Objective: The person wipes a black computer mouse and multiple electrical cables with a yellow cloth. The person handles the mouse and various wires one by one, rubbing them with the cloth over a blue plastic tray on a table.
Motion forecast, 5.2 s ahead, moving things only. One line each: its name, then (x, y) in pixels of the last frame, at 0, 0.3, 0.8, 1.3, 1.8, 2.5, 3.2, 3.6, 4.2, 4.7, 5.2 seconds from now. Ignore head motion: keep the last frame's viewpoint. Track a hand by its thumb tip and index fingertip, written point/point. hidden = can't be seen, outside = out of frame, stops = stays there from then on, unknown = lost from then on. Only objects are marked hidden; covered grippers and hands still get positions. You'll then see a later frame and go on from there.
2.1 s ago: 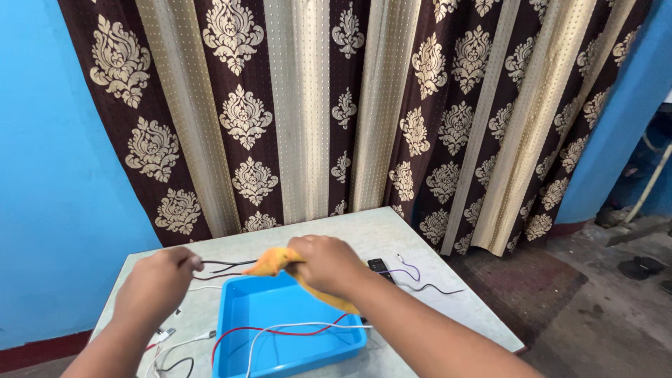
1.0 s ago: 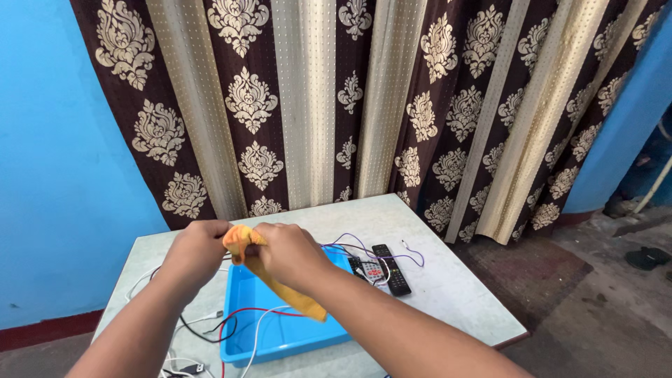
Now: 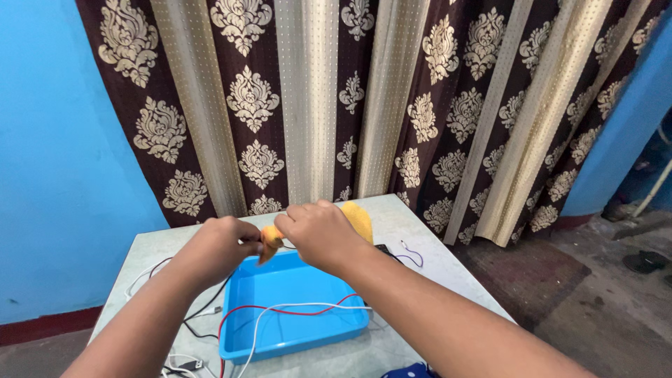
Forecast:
yellow cloth: (352, 219) (319, 227) (356, 220) (329, 228) (377, 216) (349, 224) (344, 224) (362, 216) (314, 240) (256, 257) (255, 262)
black cable: (226, 283) (259, 230) (276, 242) (265, 239) (264, 233) (276, 232) (288, 245) (254, 242) (298, 312) stops
dark maroon cable: (160, 265) (160, 265) (160, 265) (160, 265) (160, 265) (160, 265) (160, 265) (160, 265) (160, 265) (208, 256) (219, 251)
left hand: (257, 249)/(257, 243) (233, 240)/(233, 236) (226, 257)/(221, 235) (251, 247)/(251, 243) (210, 257)/(207, 238) (253, 242)/(250, 239) (283, 252)/(283, 250) (245, 261)/(245, 255) (283, 280)/(285, 274) (169, 305)/(166, 307) (171, 303)/(159, 307)
right hand: (297, 232)/(289, 230) (312, 228)/(303, 224) (339, 223)/(333, 219) (310, 234)/(304, 233) (360, 219)/(355, 215) (336, 230)/(328, 226) (329, 232)/(319, 228) (366, 222)/(371, 213) (320, 238)/(318, 227) (261, 259)/(262, 249) (261, 267)/(260, 254)

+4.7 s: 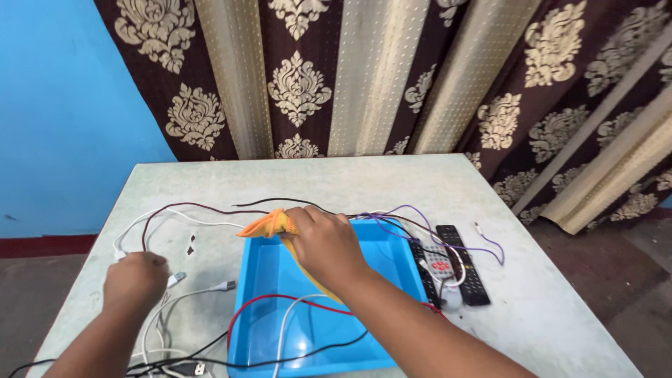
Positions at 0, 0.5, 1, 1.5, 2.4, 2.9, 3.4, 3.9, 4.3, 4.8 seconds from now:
yellow cloth: (281, 231) (279, 237) (322, 153) (313, 209) (497, 130) (442, 161) (481, 143) (468, 154) (482, 143) (481, 180)
dark maroon cable: (215, 209) (230, 199) (257, 183) hidden hidden hidden hidden (348, 215) (325, 246) (296, 227)
left hand: (163, 263)/(162, 264) (168, 258)/(154, 259) (211, 149)/(217, 149) (296, 173)/(302, 177) (163, 209)/(157, 196) (281, 181)/(277, 182) (241, 215)/(238, 194) (249, 177)/(242, 166) (223, 189)/(221, 164) (158, 208)/(184, 200)
right hand: (288, 234)/(291, 219) (288, 246)/(287, 226) (323, 156)/(328, 118) (336, 192)/(309, 118) (454, 133)/(449, 106) (401, 167)/(393, 155) (427, 157)/(430, 134) (421, 168)/(418, 141) (429, 153)/(425, 139) (431, 197)/(436, 177)

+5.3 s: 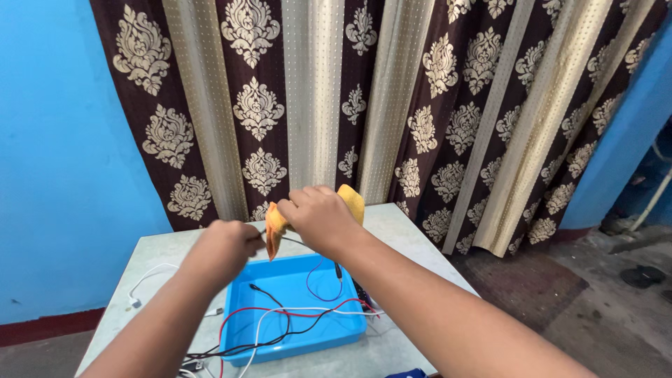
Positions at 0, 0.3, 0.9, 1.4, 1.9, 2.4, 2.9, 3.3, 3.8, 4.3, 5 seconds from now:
yellow cloth: (313, 213) (329, 217) (309, 229) (332, 232) (322, 248) (298, 261) (294, 275) (295, 273) (296, 280) (309, 210) (359, 228)
dark maroon cable: (260, 234) (247, 230) (258, 251) (227, 245) (269, 291) (248, 331) stops
white USB cable: (160, 267) (160, 267) (160, 267) (160, 267) (160, 267) (160, 267) (160, 267) (245, 249) (248, 255) (278, 193) (312, 213)
left hand: (259, 243)/(257, 241) (206, 246)/(208, 245) (260, 254)/(262, 251) (213, 256)/(218, 254) (266, 302)/(265, 297) (234, 296)/(236, 294) (228, 289)/(227, 282) (224, 283)/(226, 276) (223, 285)/(224, 281) (277, 217)/(272, 214) (241, 240)/(226, 249)
right hand: (295, 220)/(290, 214) (309, 225)/(305, 218) (290, 236)/(286, 230) (335, 237)/(339, 225) (331, 251)/(332, 242) (309, 262)/(305, 253) (306, 276)/(301, 266) (306, 272)/(302, 263) (311, 281)/(304, 271) (316, 205)/(317, 190) (363, 219)/(363, 212)

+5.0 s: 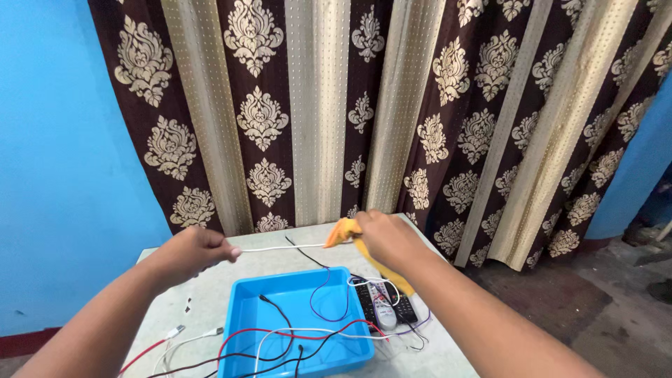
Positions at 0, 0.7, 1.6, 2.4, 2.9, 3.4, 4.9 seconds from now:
yellow cloth: (359, 242) (278, 233) (281, 234) (327, 211) (303, 222) (314, 222) (344, 196)
white USB cable: (281, 248) (270, 287) (278, 310) (257, 237) (247, 244) (253, 236) (255, 190)
left hand: (237, 255)/(223, 264) (266, 213)/(276, 220) (259, 218)/(260, 216) (209, 244)/(205, 243) (253, 236)/(249, 224) (236, 234)/(229, 235) (248, 231)/(243, 194)
right hand: (362, 233)/(363, 224) (269, 232)/(271, 205) (253, 224)/(260, 213) (343, 214)/(332, 204) (301, 226)/(287, 211) (324, 224)/(308, 210) (329, 201)/(315, 192)

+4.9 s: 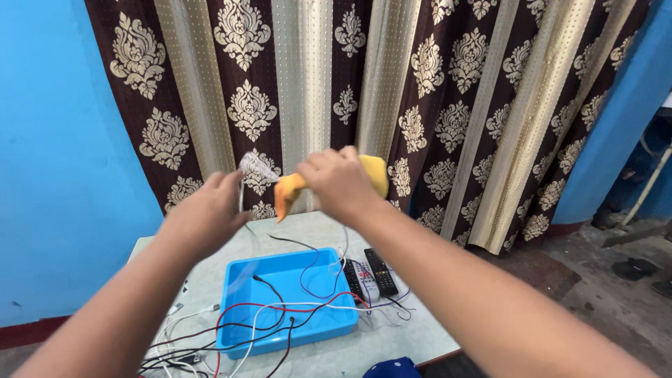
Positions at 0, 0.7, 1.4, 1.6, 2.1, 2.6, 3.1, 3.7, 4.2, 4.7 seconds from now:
yellow cloth: (331, 180) (316, 193) (326, 193) (337, 196) (345, 201) (353, 209) (331, 216) (337, 221) (346, 226) (365, 239)
white USB cable: (252, 168) (249, 202) (239, 265) (262, 207) (269, 215) (272, 217) (268, 244) (257, 283) (268, 238) (240, 251)
left hand: (243, 212)/(237, 179) (223, 210)/(231, 210) (272, 214)/(270, 219) (243, 215)/(240, 220) (250, 235)/(250, 199) (239, 227)/(237, 228) (270, 245)/(271, 239) (291, 242)/(286, 246) (257, 247)/(252, 250) (235, 255)/(231, 253)
right hand: (317, 184)/(304, 175) (304, 198)/(289, 192) (306, 199)/(295, 192) (322, 202)/(310, 196) (331, 201)/(319, 193) (339, 211)/(327, 205) (318, 219)/(308, 211) (320, 226)/(310, 219) (336, 228)/(326, 221) (356, 246)/(361, 234)

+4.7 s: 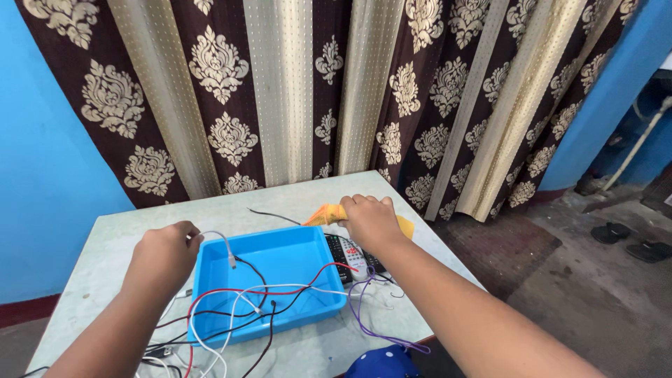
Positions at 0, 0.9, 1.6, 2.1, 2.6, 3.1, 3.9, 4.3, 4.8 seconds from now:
yellow cloth: (352, 216) (369, 278) (309, 198) (313, 204) (251, 215) (296, 196) (280, 195) (287, 193) (326, 192)
white USB cable: (205, 235) (212, 298) stops
purple cable: (361, 318) (357, 318) (288, 237) (267, 239) (237, 276) (208, 203) (202, 205) (204, 218) (208, 214)
left hand: (201, 239)/(195, 236) (242, 282)/(242, 260) (275, 197)/(277, 199) (231, 196)/(238, 210) (221, 193)/(231, 198) (162, 211)/(157, 216) (188, 216)/(190, 212) (205, 225)/(203, 196) (138, 231)/(146, 232)
right hand: (342, 224)/(347, 210) (355, 264)/(369, 260) (277, 185)/(275, 185) (280, 198)/(287, 187) (223, 201)/(230, 195) (313, 203)/(306, 191) (285, 195)/(273, 187) (278, 200)/(271, 194) (317, 196)/(309, 187)

